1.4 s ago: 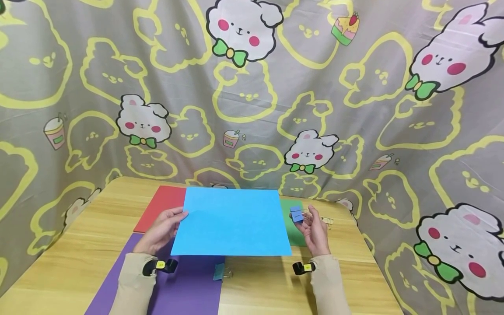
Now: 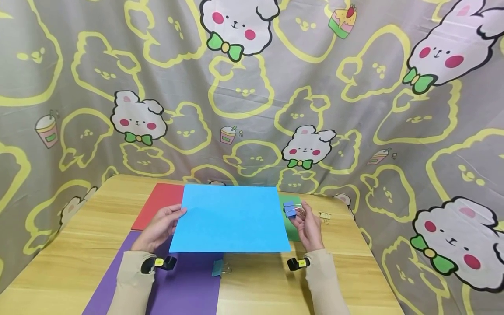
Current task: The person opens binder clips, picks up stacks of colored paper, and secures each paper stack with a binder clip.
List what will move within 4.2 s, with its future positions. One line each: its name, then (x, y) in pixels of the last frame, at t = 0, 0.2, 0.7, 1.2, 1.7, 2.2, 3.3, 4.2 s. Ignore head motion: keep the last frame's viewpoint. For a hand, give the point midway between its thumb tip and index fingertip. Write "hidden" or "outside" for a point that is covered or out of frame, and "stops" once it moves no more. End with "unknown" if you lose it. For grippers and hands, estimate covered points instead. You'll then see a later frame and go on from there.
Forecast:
blue-violet binder clip: (290, 209) (289, 209) (287, 209) (283, 210) (281, 209) stops
right hand: (301, 204) (299, 204) (297, 204) (293, 205) (291, 205) stops

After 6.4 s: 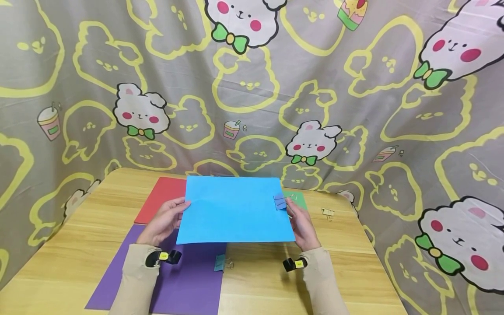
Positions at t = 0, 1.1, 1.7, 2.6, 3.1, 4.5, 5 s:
blue paper stack: (234, 209) (234, 210) (234, 212) (242, 208) (242, 209) (262, 224) (271, 235)
blue-violet binder clip: (280, 202) (281, 204) (281, 203) (287, 201) (287, 201) (310, 218) (320, 228)
left hand: (187, 202) (187, 202) (187, 201) (197, 206) (197, 207) (217, 221) (222, 229)
right hand: (286, 201) (276, 212) (275, 211) (281, 209) (280, 209) (303, 226) (313, 236)

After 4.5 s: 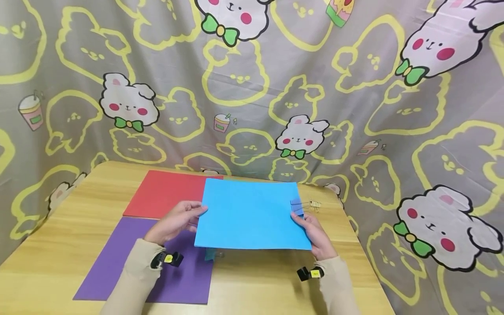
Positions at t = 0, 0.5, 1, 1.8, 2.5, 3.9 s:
blue paper stack: (252, 214) (260, 224) (271, 237) (272, 254) (273, 259) (269, 266)
blue-violet binder clip: (298, 207) (307, 217) (316, 229) (314, 242) (315, 247) (310, 255)
left hand: (208, 212) (212, 220) (223, 231) (219, 245) (222, 250) (219, 250)
right hand: (291, 215) (300, 226) (310, 238) (309, 250) (309, 254) (311, 271)

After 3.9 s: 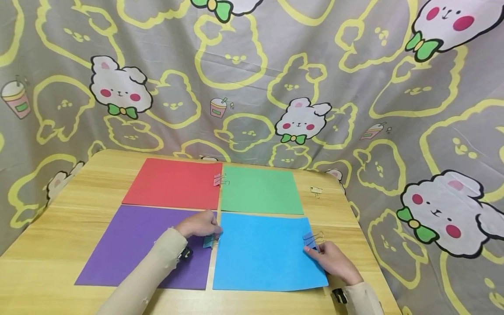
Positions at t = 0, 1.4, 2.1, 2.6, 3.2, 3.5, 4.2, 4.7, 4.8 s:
green paper stack: (260, 190) (260, 190) (260, 190) (260, 190) (260, 190) (260, 190) (268, 194) (271, 194) (272, 194)
left hand: (217, 237) (218, 235) (218, 219) (222, 201) (228, 196) (231, 196) (232, 190) (237, 190) (238, 189)
right hand: (311, 257) (315, 260) (324, 247) (318, 220) (325, 193) (324, 191) (319, 199) (314, 201) (314, 202)

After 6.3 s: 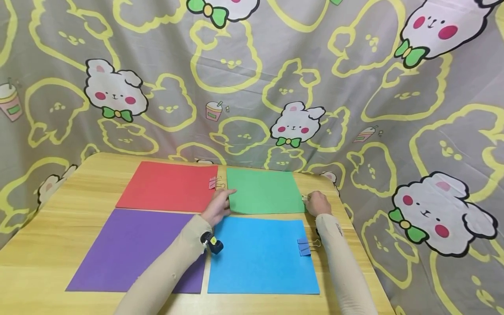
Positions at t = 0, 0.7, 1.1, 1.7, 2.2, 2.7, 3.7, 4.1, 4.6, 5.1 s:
green paper stack: (264, 192) (263, 193) (264, 192) (264, 188) (262, 187) (260, 186) (255, 184) (249, 184) stops
yellow binder clip: (305, 198) (304, 197) (306, 199) (306, 194) (306, 192) stops
left hand: (230, 191) (233, 198) (233, 198) (233, 195) (228, 193) (226, 193) (218, 193) (209, 194) (207, 194) (205, 191)
right hand: (307, 203) (309, 197) (313, 201) (313, 196) (316, 188) (317, 187) (318, 188) (316, 188) stops

